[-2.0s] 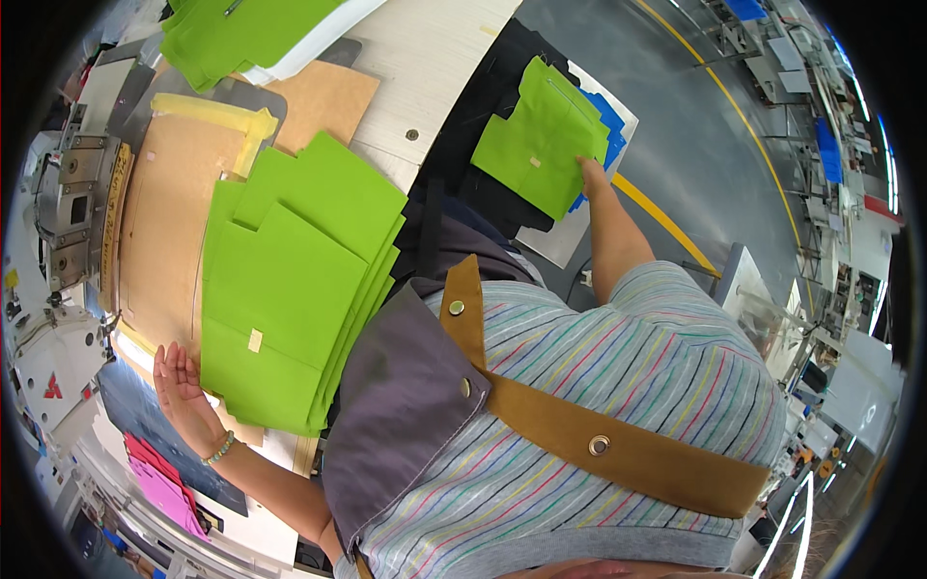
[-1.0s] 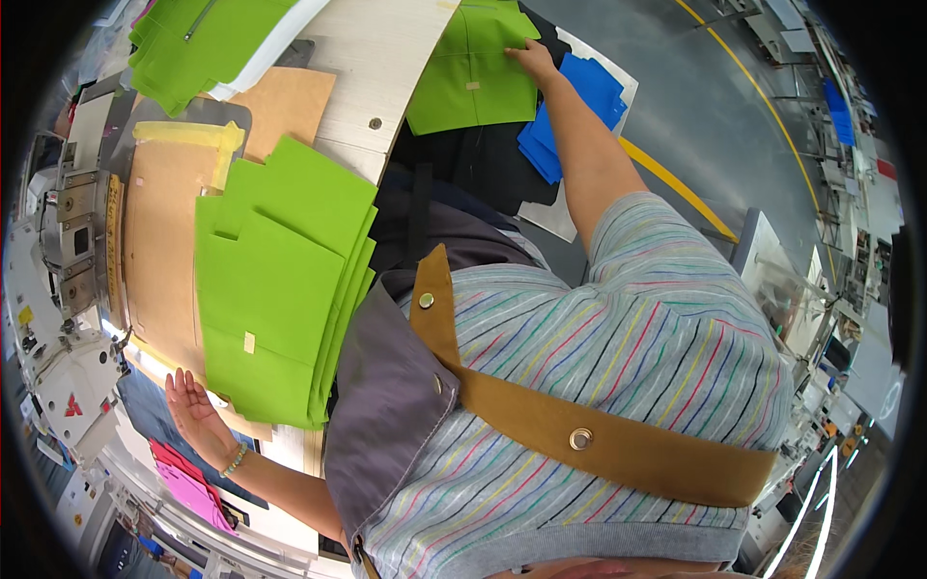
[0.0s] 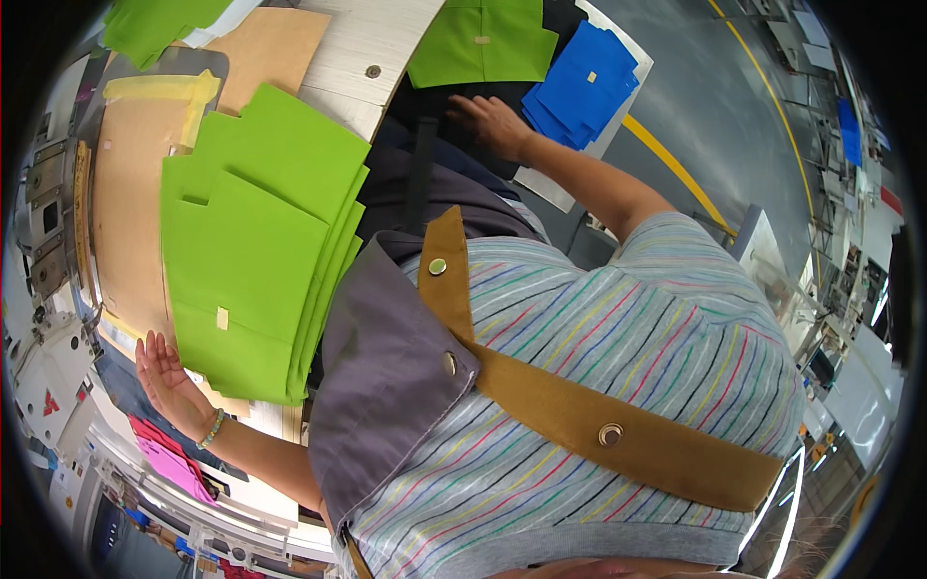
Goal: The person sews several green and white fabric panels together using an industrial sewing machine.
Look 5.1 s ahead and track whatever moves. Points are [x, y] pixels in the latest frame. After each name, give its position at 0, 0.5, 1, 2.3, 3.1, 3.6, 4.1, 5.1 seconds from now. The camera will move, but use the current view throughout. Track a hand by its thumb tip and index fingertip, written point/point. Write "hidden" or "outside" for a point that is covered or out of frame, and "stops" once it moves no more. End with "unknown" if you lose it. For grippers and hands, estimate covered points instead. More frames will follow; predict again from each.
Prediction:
green zippered panel with white lining: [171, 19] [171, 19] [171, 19] [171, 19] [149, 4] [45, 182] [109, 88] [78, 199]
left hand: [143, 361]/[140, 337] [153, 363]/[147, 341] [152, 362]/[148, 340] [165, 363]/[156, 348] [212, 309]/[182, 308] [176, 310]/[144, 303] [158, 240]/[139, 213] [132, 223]/[126, 213]
right hand: [477, 137]/[447, 117] [473, 153]/[453, 148] [456, 140]/[433, 118] outside unknown

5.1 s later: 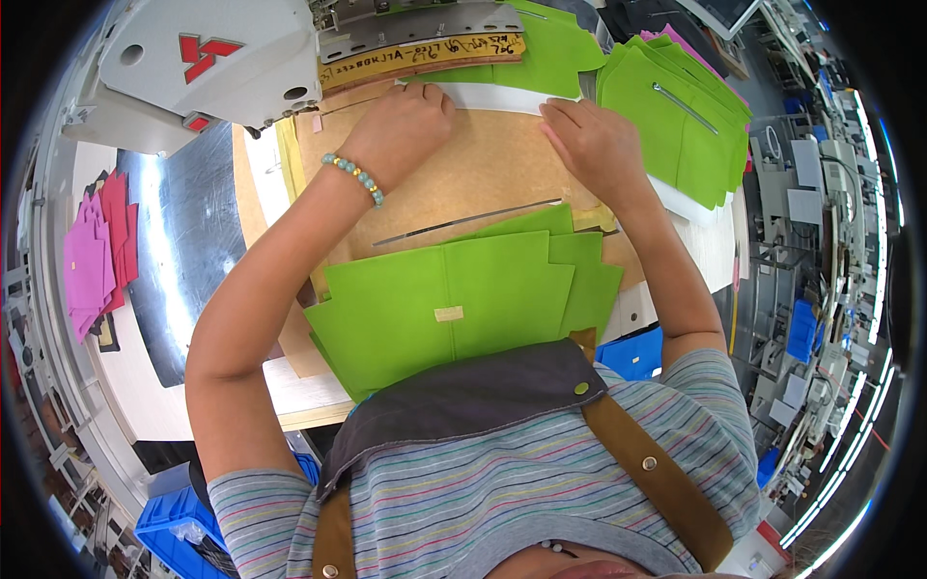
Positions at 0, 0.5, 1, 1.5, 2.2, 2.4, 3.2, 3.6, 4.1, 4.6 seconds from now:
green zippered panel with white lining: [500, 75] [487, 73] [416, 91] [416, 89] [411, 91] [415, 89] [406, 93] [408, 91] [415, 93] [420, 94]
left hand: [417, 122]/[426, 110] [417, 119]/[431, 98] [339, 154]/[346, 133] [335, 156]/[346, 131] [339, 167]/[344, 136] [358, 166]/[357, 132] [365, 167]/[353, 133] [363, 168]/[352, 131] [362, 169]/[359, 129] [354, 170]/[357, 130]
right hand: [547, 127]/[545, 109] [557, 109]/[547, 91] [505, 114]/[501, 108] [512, 116]/[507, 105] [507, 119]/[498, 100] [515, 113]/[506, 100] [519, 112]/[507, 97] [517, 112]/[505, 97] [518, 114]/[507, 99] [505, 121]/[500, 103]

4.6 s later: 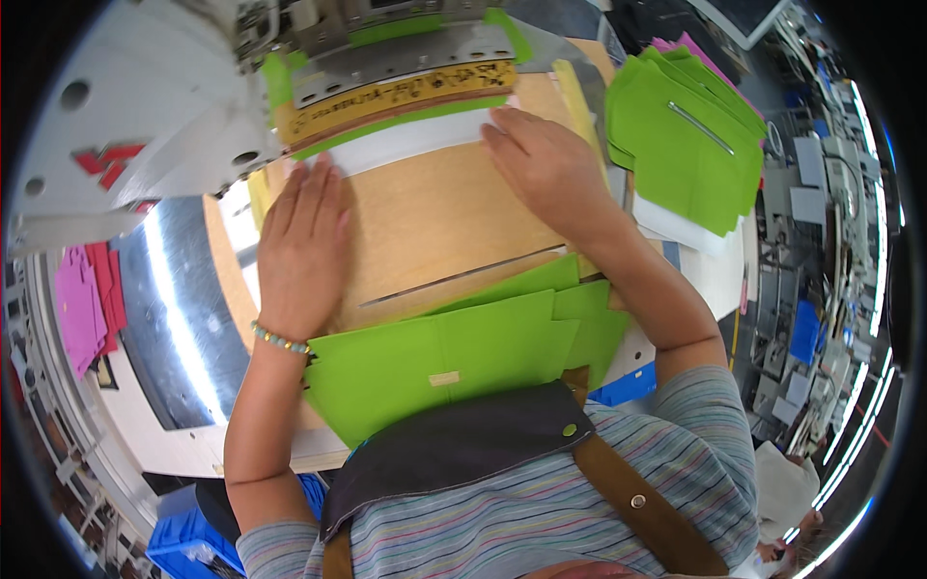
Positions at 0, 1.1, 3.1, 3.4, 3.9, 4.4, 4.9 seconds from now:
green zippered panel with white lining: [406, 124] [408, 120] [379, 140] [385, 136] [402, 125] stops
left hand: [336, 215]/[336, 169] [337, 212]/[337, 165] [349, 221]/[338, 181] [330, 248]/[322, 205] [344, 225]/[339, 171] unknown
right hand: [505, 154]/[499, 133] [497, 147]/[496, 130] [444, 199]/[423, 154] [509, 184]/[486, 147] [502, 180]/[493, 139] unknown

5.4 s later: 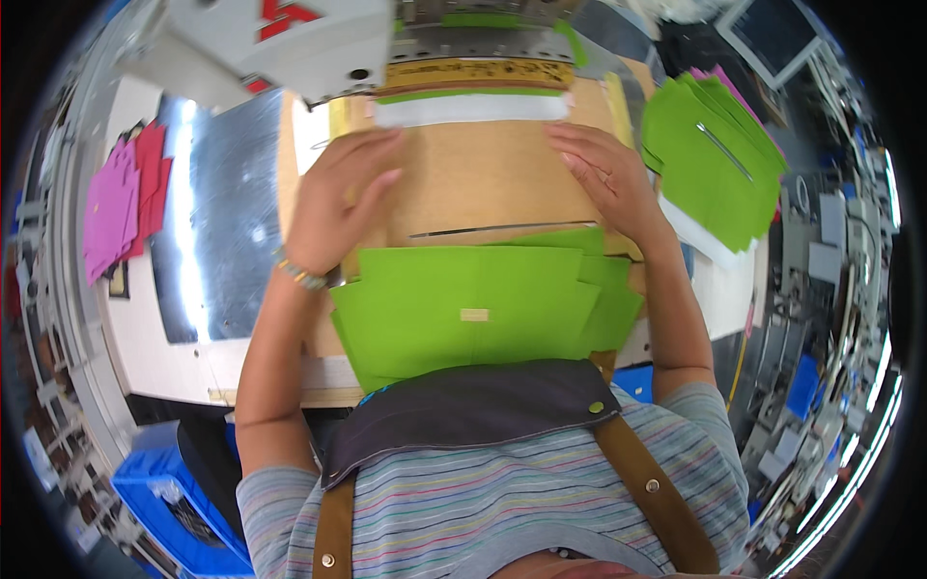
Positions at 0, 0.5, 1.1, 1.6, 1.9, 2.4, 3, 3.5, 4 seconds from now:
green zippered panel with white lining: [471, 98] [471, 98] [471, 98] [474, 98] [473, 95] [472, 95] [477, 18] stops
green notched panel with sticker: [472, 311] [471, 316] [458, 318] [462, 306] [462, 306] [462, 306] [462, 306] [460, 316] [490, 272]
left hand: [388, 180]/[397, 143] [401, 285]/[413, 244] [389, 279]/[401, 245] [417, 183]/[423, 130] [417, 183]/[419, 129] unknown
right hand: [565, 169]/[557, 142] [522, 287]/[520, 236] [510, 266]/[509, 234] [534, 168]/[535, 127] unknown

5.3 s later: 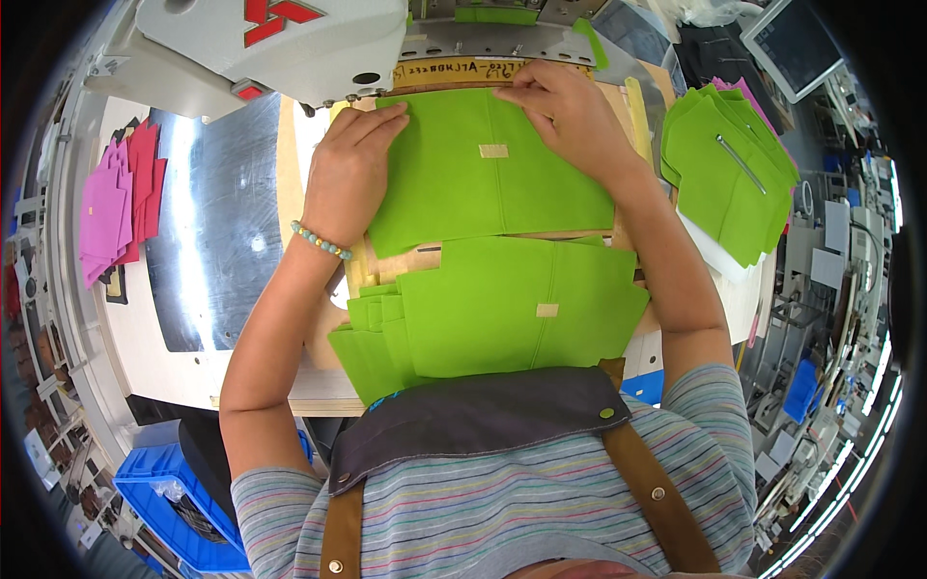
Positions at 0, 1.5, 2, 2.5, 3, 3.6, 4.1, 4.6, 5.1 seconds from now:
left hand: [376, 141]/[402, 118] [374, 135]/[402, 112] [377, 142]/[402, 115] [436, 155]/[468, 116] [453, 143]/[483, 107] stops
right hand: [519, 102]/[501, 94] [539, 106]/[501, 96] [535, 106]/[501, 97] [534, 108]/[503, 96] [537, 109]/[506, 97] [525, 104]/[506, 99] [578, 107]/[549, 98] [586, 141]/[567, 120] [574, 145]/[548, 118]

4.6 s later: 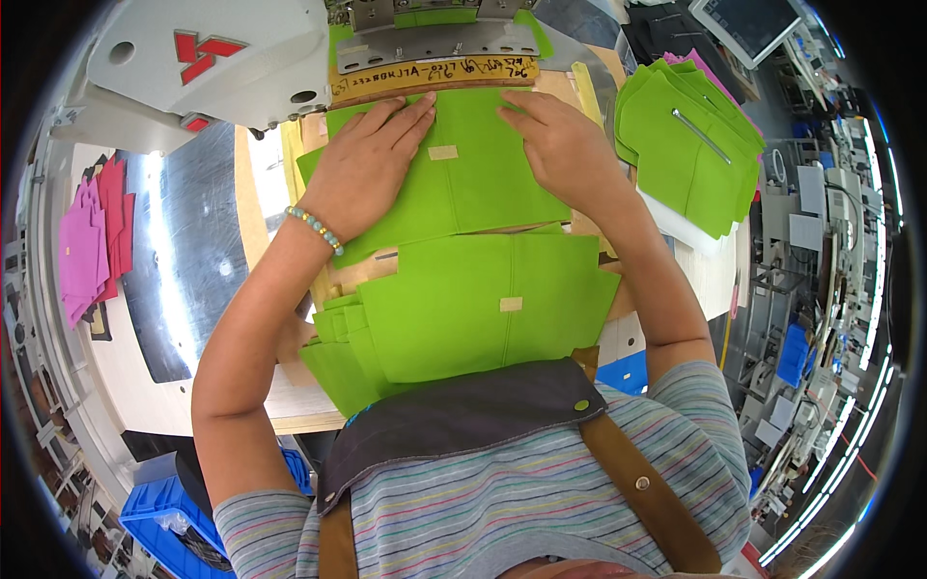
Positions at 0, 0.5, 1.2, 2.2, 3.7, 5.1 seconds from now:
green notched panel with sticker: [443, 161] [443, 160] [444, 161] [438, 163] [409, 167] [357, 185]
left hand: [403, 149]/[426, 110] [401, 151]/[425, 112] [408, 150]/[428, 111] [374, 176]/[366, 129] [350, 176]/[349, 134] [283, 196]/[281, 162]
right hand: [533, 131]/[512, 113] [522, 136]/[492, 113] [482, 142]/[451, 115] [485, 146]/[446, 117] [458, 149]/[414, 121] [400, 153]/[364, 127]

